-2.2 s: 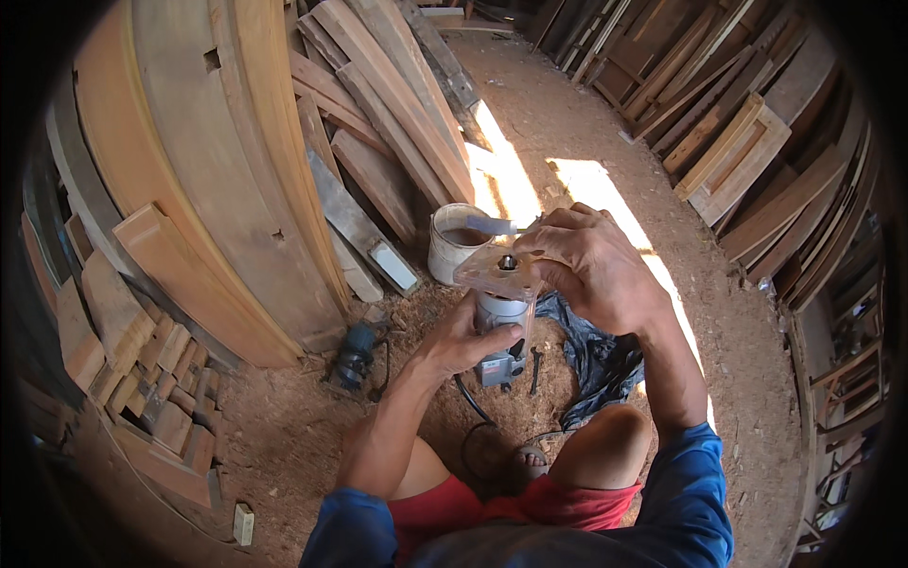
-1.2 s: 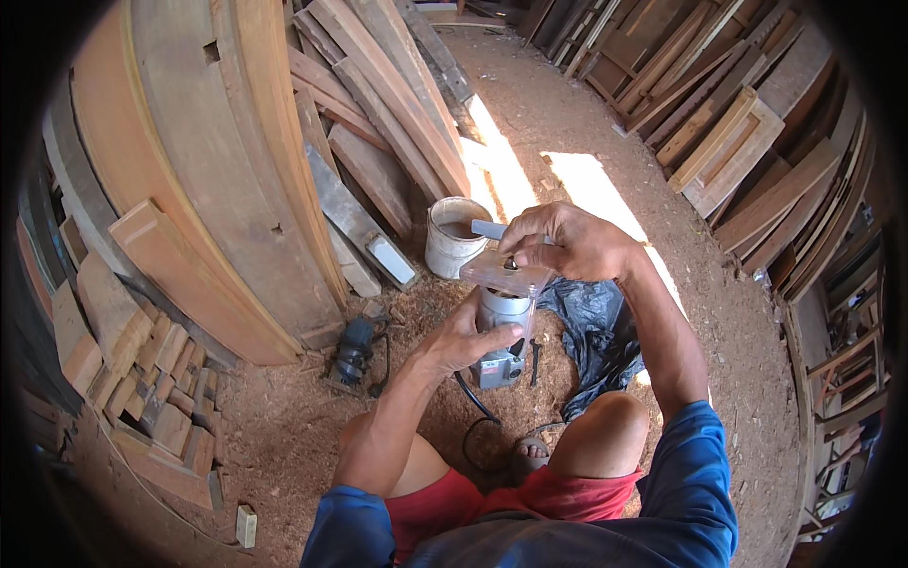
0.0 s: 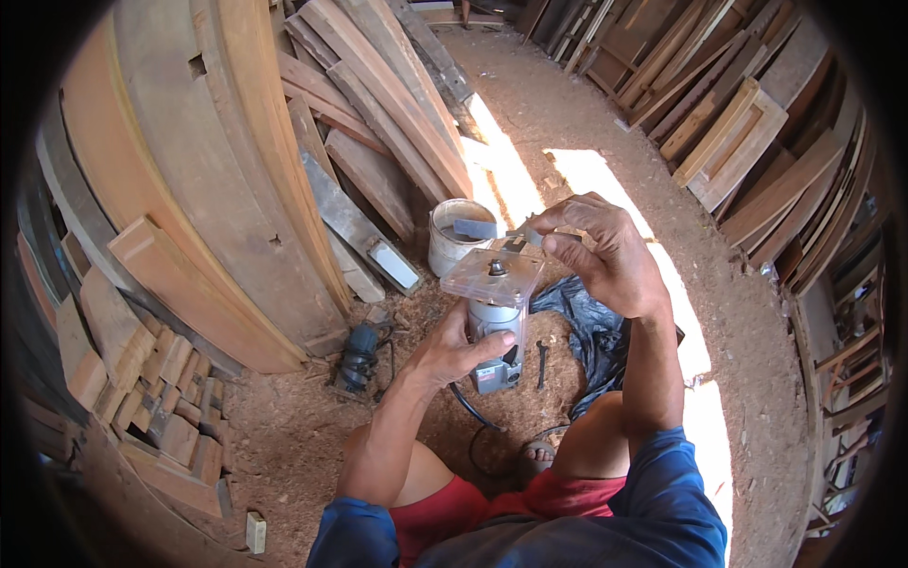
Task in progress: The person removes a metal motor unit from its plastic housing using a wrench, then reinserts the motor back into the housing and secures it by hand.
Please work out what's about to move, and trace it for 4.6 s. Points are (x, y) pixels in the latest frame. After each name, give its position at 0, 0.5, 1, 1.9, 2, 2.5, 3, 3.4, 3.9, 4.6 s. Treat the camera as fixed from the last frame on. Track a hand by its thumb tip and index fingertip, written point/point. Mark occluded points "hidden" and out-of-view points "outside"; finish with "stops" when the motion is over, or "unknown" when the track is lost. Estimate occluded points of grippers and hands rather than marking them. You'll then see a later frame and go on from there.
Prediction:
right hand: (545, 244)/(539, 228) (547, 243)/(541, 225) (522, 261)/(520, 251) (514, 270)/(504, 265) (515, 270)/(502, 263) (517, 260)/(513, 257) (509, 272)/(500, 265) (513, 269)/(501, 262) (508, 268)/(498, 260) (516, 273)/(500, 266)

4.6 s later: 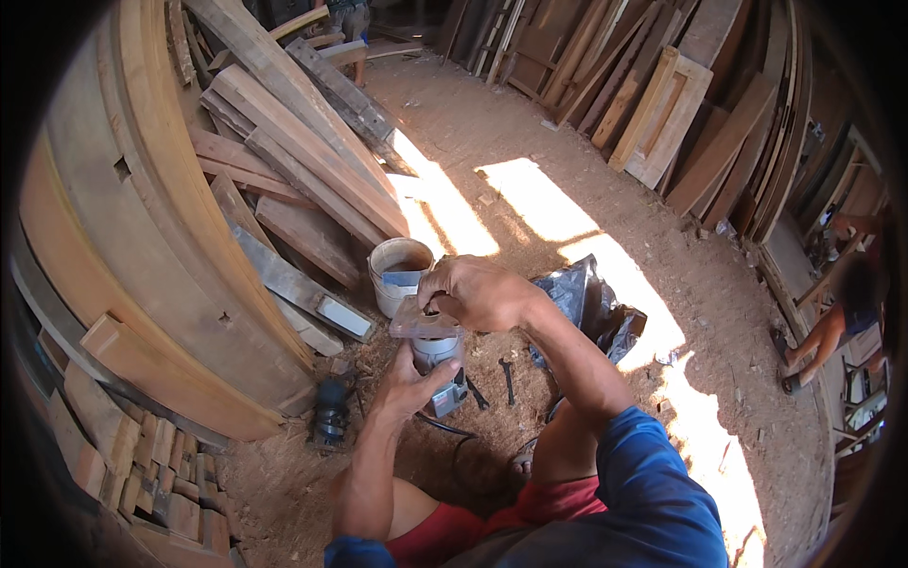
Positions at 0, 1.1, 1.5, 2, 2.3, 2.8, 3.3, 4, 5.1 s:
silver router motor: (438, 369) (424, 351) (416, 356) (419, 358) (421, 355) (410, 348) (410, 353) (419, 360) (423, 357)
clear plastic router base with edge guide: (426, 321) (384, 309) (372, 318) (381, 320) (383, 314) (376, 294) (373, 305) (376, 314) (364, 312)
left hand: (458, 365)/(437, 327) (424, 354)/(416, 318) (413, 335)/(396, 311) (422, 344)/(402, 310) (426, 341)/(401, 309) (406, 342)/(398, 299) (408, 351)/(400, 311) (422, 350)/(407, 313) (406, 326)/(383, 307)
right hand: (445, 307)/(429, 303) (438, 402)/(432, 338) (423, 404)/(431, 353) (427, 404)/(429, 351) (428, 400)/(432, 350) (418, 390)/(419, 342) (420, 400)/(418, 346) (432, 405)/(427, 349) (431, 400)/(444, 359)

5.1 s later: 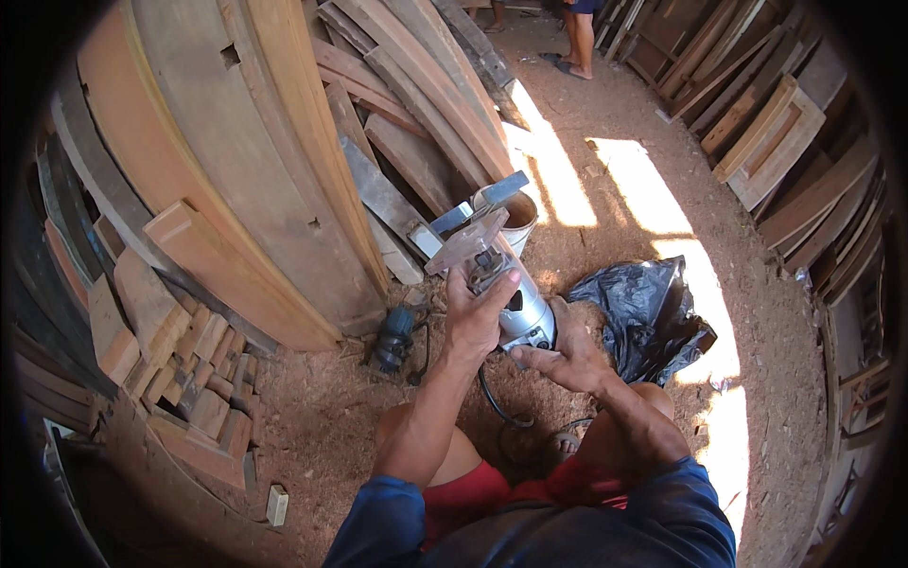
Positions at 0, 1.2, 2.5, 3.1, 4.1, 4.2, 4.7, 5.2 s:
silver router motor: (519, 308) (518, 308) (634, 286) (602, 336) (564, 382) (549, 385) (511, 398) (522, 405)
clear plastic router base with edge guide: (472, 248) (469, 247) (478, 309) (458, 386) (461, 379) stops
black wrench: (541, 358) (541, 358) (541, 358) (541, 358) (541, 358) (541, 357) (539, 353) (576, 348)
left hand: (514, 273)/(492, 248) (502, 266)/(485, 244) (487, 309)/(479, 298) (465, 380)/(461, 373) (508, 377)/(479, 356) (546, 386)/(511, 367) (523, 398)/(507, 378) (534, 410)/(513, 375)
right hand: (515, 354)/(536, 317) (515, 358)/(528, 308) (621, 329)/(631, 288) (598, 362)/(599, 334) (558, 396)/(559, 381) (543, 403)/(546, 384) (544, 370)/(547, 361) (576, 360)/(578, 358)

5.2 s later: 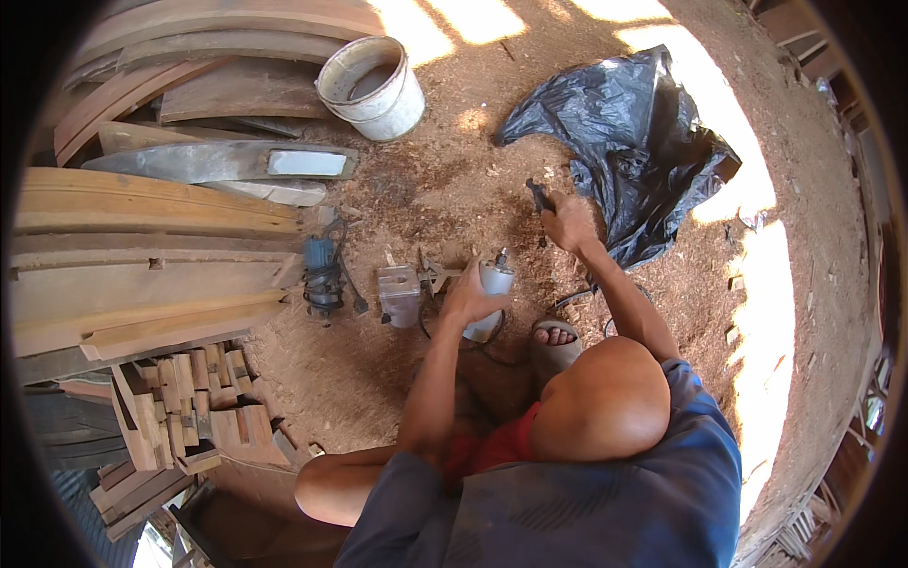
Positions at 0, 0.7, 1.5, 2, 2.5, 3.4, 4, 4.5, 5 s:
silver router motor: (491, 294) (517, 280) (514, 281) (513, 287) (514, 285) (512, 284) (513, 284) (510, 288) (508, 292)
black wrench: (542, 200) (559, 251) (529, 248) (514, 247) (514, 249) (509, 239) (511, 237) (512, 239) (532, 253)
black wrench: (543, 205) (543, 205) (543, 205) (540, 197) (539, 195) (566, 264) (549, 263) (540, 262) (553, 281)
left hand: (505, 300)/(472, 255) (524, 296)/(512, 249) (519, 289)/(513, 253) (524, 256)/(509, 239) (523, 254)/(515, 250) (520, 244)/(507, 232) (521, 242)/(507, 230) (525, 239)/(515, 236) (539, 252)/(532, 249)
right hand: (549, 215)/(552, 209) (565, 244)/(567, 246) (520, 257)/(525, 251) (534, 219)/(544, 217) (545, 225)/(552, 219) (590, 276)/(583, 269) (567, 273)/(566, 272) (556, 273)/(553, 267) (568, 289)/(568, 285)

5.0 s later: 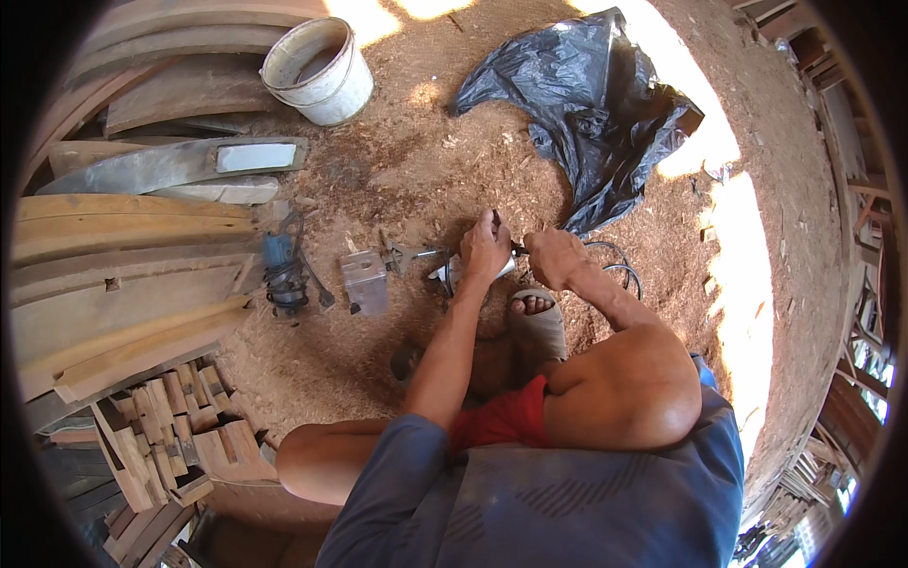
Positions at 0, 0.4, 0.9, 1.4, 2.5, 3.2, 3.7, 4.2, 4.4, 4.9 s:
silver router motor: (477, 266) (477, 261) (459, 259) stops
black wrench: (497, 223) (483, 210) hidden hidden hidden hidden hidden hidden hidden hidden
black wrench: (522, 250) (512, 235) (517, 247) (523, 255) (511, 245) (510, 249) (511, 249) (513, 249) (507, 260) (500, 271)
left hand: (504, 221)/(495, 220) (491, 204)/(484, 203) (483, 185)/(483, 184) (489, 184)/(490, 186) (481, 183)/(479, 177) (481, 184)/(478, 175) (486, 185)/(484, 178) (497, 190)/(495, 189) (502, 188)/(500, 187) (507, 202)/(502, 201)
right hand: (539, 256)/(538, 252) (518, 218)/(523, 212) (525, 260)/(539, 273) (520, 280)/(531, 288) (510, 280)/(516, 286) (512, 278)/(518, 286) (514, 277)/(516, 291) (516, 277)/(532, 289) (502, 280)/(518, 288) (486, 299)/(487, 300)

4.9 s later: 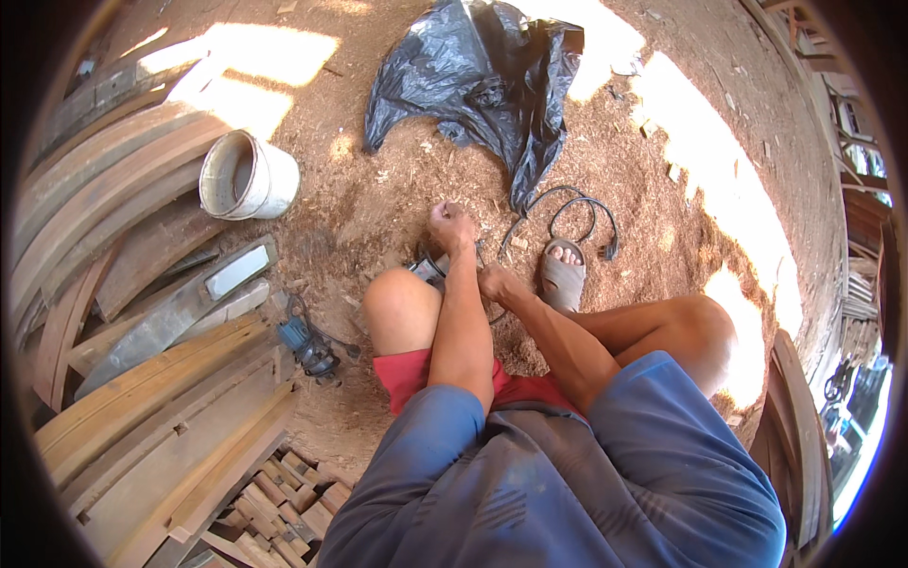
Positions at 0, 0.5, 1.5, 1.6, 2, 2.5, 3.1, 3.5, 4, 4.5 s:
black wrench: (481, 258) hidden hidden hidden hidden hidden (470, 238) (472, 230) (499, 187) (495, 191)
left hand: (455, 202)/(451, 202) (440, 208)/(442, 208) (436, 206)/(437, 202) (434, 207)/(434, 202) (436, 205)/(434, 200) (436, 199)/(432, 198) (431, 193)/(425, 198) (437, 208)/(437, 202) (443, 206)/(435, 207) (437, 209)/(437, 210)
right hand: (482, 287)/(483, 287) (473, 293)/(480, 295) (470, 295)/(477, 288) (470, 294)/(476, 289) (477, 294)/(481, 294) (473, 293)/(471, 286) (488, 255)/(488, 249) (490, 244)/(493, 242) (501, 206)/(504, 198) (469, 225)/(466, 226)

